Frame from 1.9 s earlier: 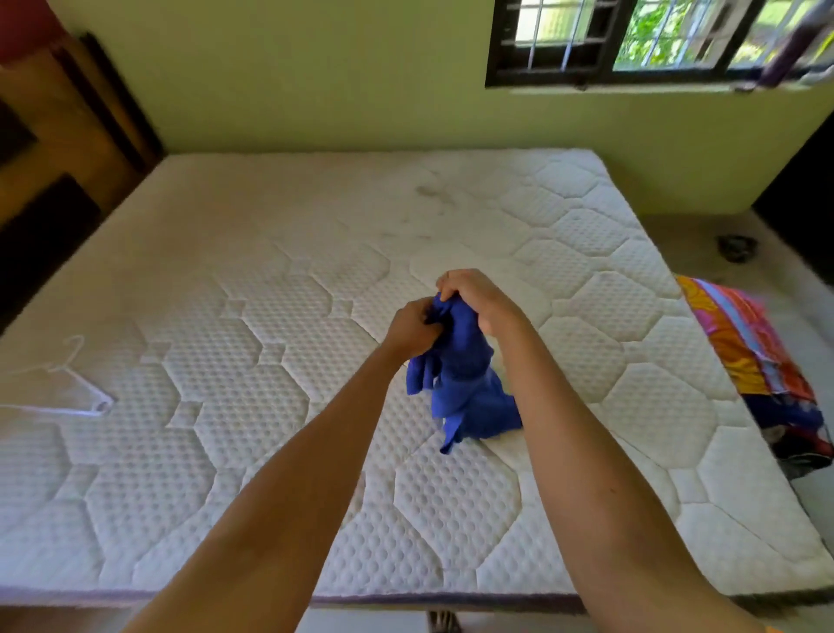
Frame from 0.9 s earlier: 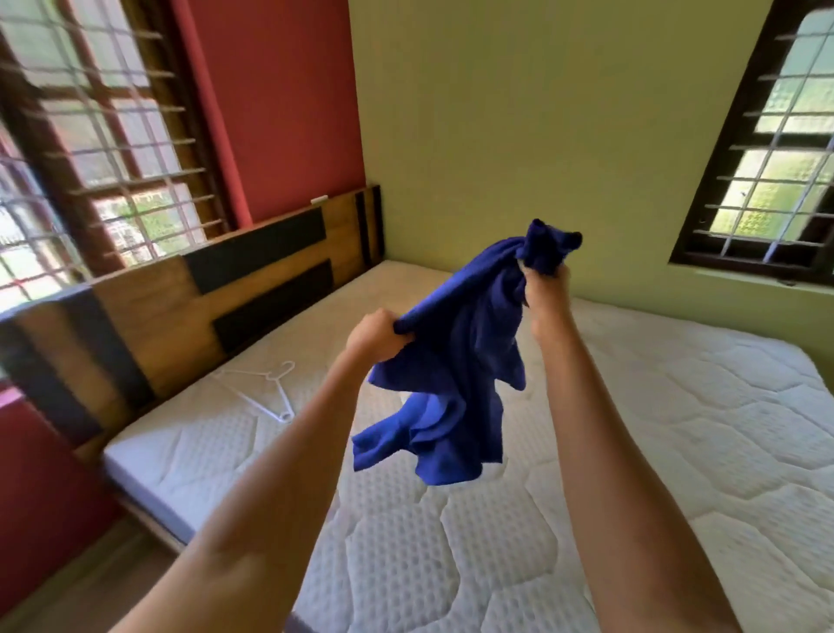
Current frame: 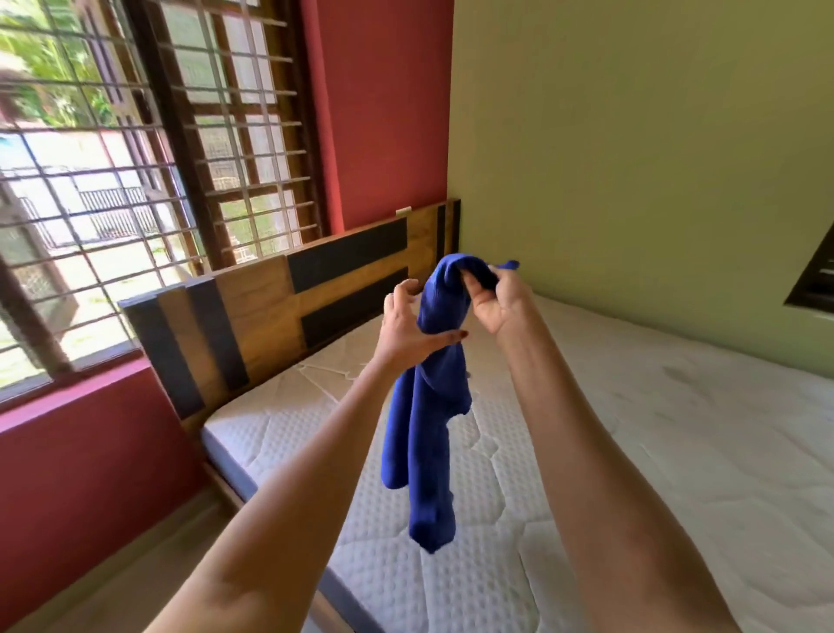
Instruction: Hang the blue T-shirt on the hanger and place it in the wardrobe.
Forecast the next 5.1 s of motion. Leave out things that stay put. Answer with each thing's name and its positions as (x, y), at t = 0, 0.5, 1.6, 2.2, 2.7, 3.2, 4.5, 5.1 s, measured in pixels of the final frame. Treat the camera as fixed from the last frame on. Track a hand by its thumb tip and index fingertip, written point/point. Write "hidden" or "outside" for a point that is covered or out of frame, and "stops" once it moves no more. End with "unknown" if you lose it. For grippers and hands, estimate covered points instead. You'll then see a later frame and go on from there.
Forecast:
blue T-shirt: (433, 392) (397, 364) (289, 363) (319, 404) (302, 425) (302, 408) (351, 363) (346, 304)
white plastic hanger: (334, 380) (334, 380) (334, 380) (334, 380) (334, 380) (336, 372) (438, 286) (436, 295)
left hand: (458, 330)/(415, 288) (324, 311)/(332, 306) (217, 328)/(224, 322) (284, 373)/(278, 376) (291, 377)/(294, 381) (304, 363)/(303, 367) (374, 290)/(377, 296) (357, 238)/(361, 238)
right hand: (483, 269)/(481, 263) (447, 248)/(440, 242) (327, 289)/(328, 290) (351, 374)/(346, 369) (333, 403)/(335, 403) (334, 369)/(344, 374) (420, 263)/(427, 298) (432, 266)/(444, 298)

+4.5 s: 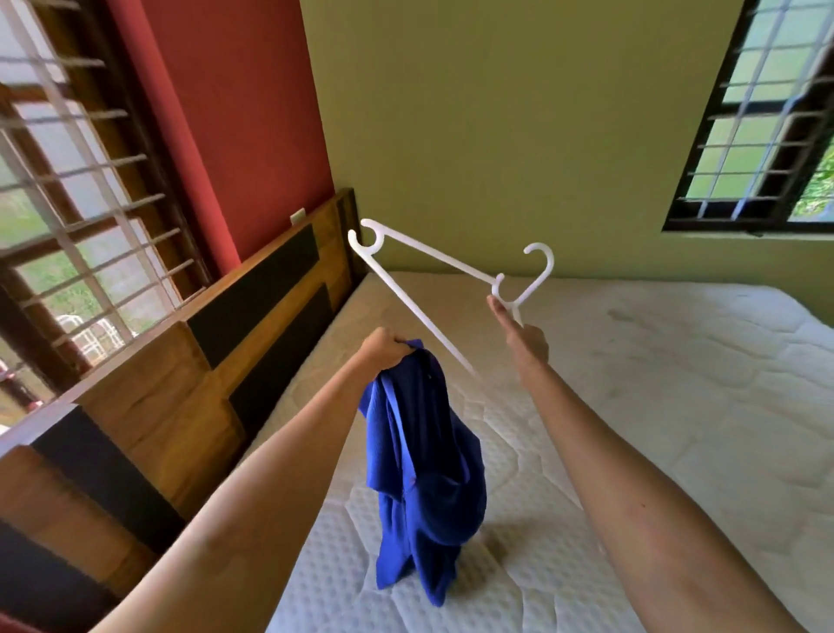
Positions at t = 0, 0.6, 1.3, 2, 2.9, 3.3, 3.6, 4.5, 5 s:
blue T-shirt: (421, 463) (374, 379) (383, 384) (387, 336) (380, 372) (378, 347) (378, 355) (397, 338) (418, 368)
white plastic hanger: (469, 311) (478, 324) (452, 293) (462, 300) (443, 282) (452, 257) (446, 246) (411, 243) (417, 247)
left hand: (410, 347)/(411, 352) (361, 280)/(361, 277) (403, 248)/(406, 244) (339, 201)/(340, 201) (404, 215)/(389, 230) (419, 200)/(376, 221) (405, 183)/(364, 208) (360, 206)/(349, 225) (373, 206)/(363, 228)
right hand: (492, 295)/(498, 337) (517, 295)/(536, 333) (472, 262)/(486, 300) (503, 269)/(500, 314) (460, 229)/(462, 282) (414, 290)/(428, 293) (404, 363)/(435, 334) (490, 222)/(488, 211) (463, 217)/(463, 236)

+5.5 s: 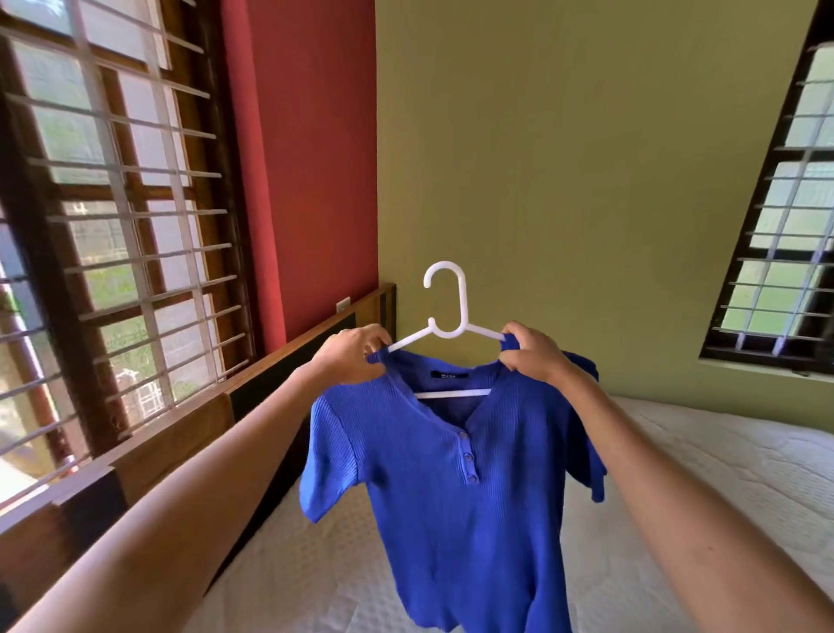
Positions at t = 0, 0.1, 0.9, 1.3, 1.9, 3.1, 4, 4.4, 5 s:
blue T-shirt: (463, 486) (453, 481) (300, 526) outside hidden hidden hidden hidden hidden
white plastic hanger: (450, 355) (441, 352) (253, 373) hidden hidden hidden hidden hidden hidden
left hand: (380, 365)/(386, 349) (371, 365)/(383, 362) (131, 428)/(141, 407) unknown
right hand: (502, 358)/(504, 350) (504, 352)/(496, 344) (339, 347)/(320, 342) outside unknown

